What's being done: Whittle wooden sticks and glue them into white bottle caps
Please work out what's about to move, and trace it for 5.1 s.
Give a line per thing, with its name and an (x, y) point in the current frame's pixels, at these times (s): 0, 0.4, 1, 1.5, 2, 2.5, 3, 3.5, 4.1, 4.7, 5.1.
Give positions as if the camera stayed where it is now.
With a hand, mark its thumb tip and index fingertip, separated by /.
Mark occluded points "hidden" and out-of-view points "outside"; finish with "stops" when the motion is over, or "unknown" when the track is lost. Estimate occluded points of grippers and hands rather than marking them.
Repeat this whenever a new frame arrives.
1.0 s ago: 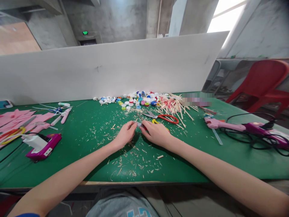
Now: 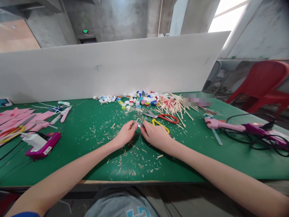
red utility knife: (141, 126) (141, 125) (142, 125) (141, 125) (141, 125) (141, 123) (142, 124) (144, 121) (141, 122) (140, 123) (142, 125)

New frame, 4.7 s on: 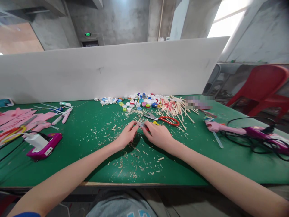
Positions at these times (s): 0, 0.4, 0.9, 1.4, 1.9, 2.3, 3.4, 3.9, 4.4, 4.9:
red utility knife: (141, 125) (143, 127) (143, 126) (143, 126) (148, 119) (142, 125) (146, 120) (143, 125) stops
left hand: (140, 125)/(139, 128) (141, 125)/(139, 130) (141, 125)/(138, 131) (141, 125)/(136, 130) (138, 124)/(134, 129) (137, 125)/(136, 130) (139, 124)/(133, 131) (138, 125)/(134, 131) (139, 125)/(135, 132) (139, 125)/(137, 131)
right hand: (143, 127)/(146, 129) (143, 129)/(146, 130) (143, 129)/(146, 129) (142, 128)/(147, 128) (148, 121)/(152, 122) (143, 127)/(146, 127) (147, 123)/(150, 125) (143, 127)/(146, 128) (142, 130)/(145, 130) (142, 129)/(145, 130)

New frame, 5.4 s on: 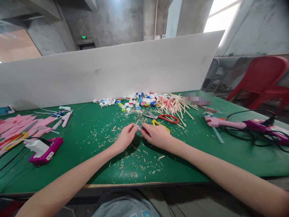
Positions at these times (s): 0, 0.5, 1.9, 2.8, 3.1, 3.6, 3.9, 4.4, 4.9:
short wooden stick: (137, 123) (137, 123) (137, 122) (138, 126) (134, 121) (137, 124) (134, 122) (133, 125) (133, 130)
red utility knife: (141, 128) (141, 127) (141, 126) (164, 107) (153, 115) (153, 116) (148, 116) (147, 117) (141, 129)
left hand: (138, 125)/(135, 132) (138, 125)/(135, 131) (139, 123)/(133, 131) (139, 128)/(131, 135) (132, 125)/(132, 124) (130, 126)/(135, 124) (131, 123)/(131, 124) (132, 125)/(132, 126) (131, 123)/(132, 126)
right hand: (140, 131)/(144, 132) (141, 129)/(145, 130) (141, 127)/(144, 125) (162, 108)/(164, 109) (150, 116)/(153, 114) (151, 117)/(154, 112) (150, 119)/(149, 117) (149, 120)/(148, 119) (144, 131)/(140, 129)

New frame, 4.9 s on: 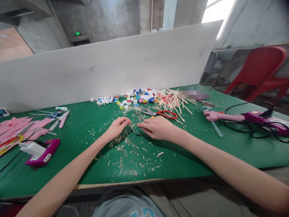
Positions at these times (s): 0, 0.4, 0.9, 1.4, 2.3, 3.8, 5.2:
red utility knife: (140, 127) (135, 128) (136, 132) (135, 130) (137, 133) (136, 132) (135, 128)
right hand: (142, 129)/(138, 126) (144, 130)/(135, 127) (139, 135)/(140, 133) (140, 134)/(135, 129) (140, 136)/(140, 134) (140, 135)/(137, 131) (139, 132)/(136, 128)

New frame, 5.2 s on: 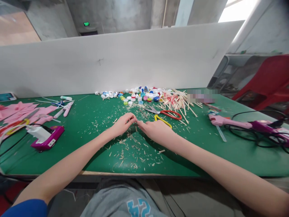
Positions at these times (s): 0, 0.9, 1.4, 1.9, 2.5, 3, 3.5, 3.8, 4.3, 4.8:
red utility knife: (138, 124) (139, 126) (139, 124) (139, 127) (139, 124) (140, 129) (139, 124) (139, 129) (139, 124) (140, 127)

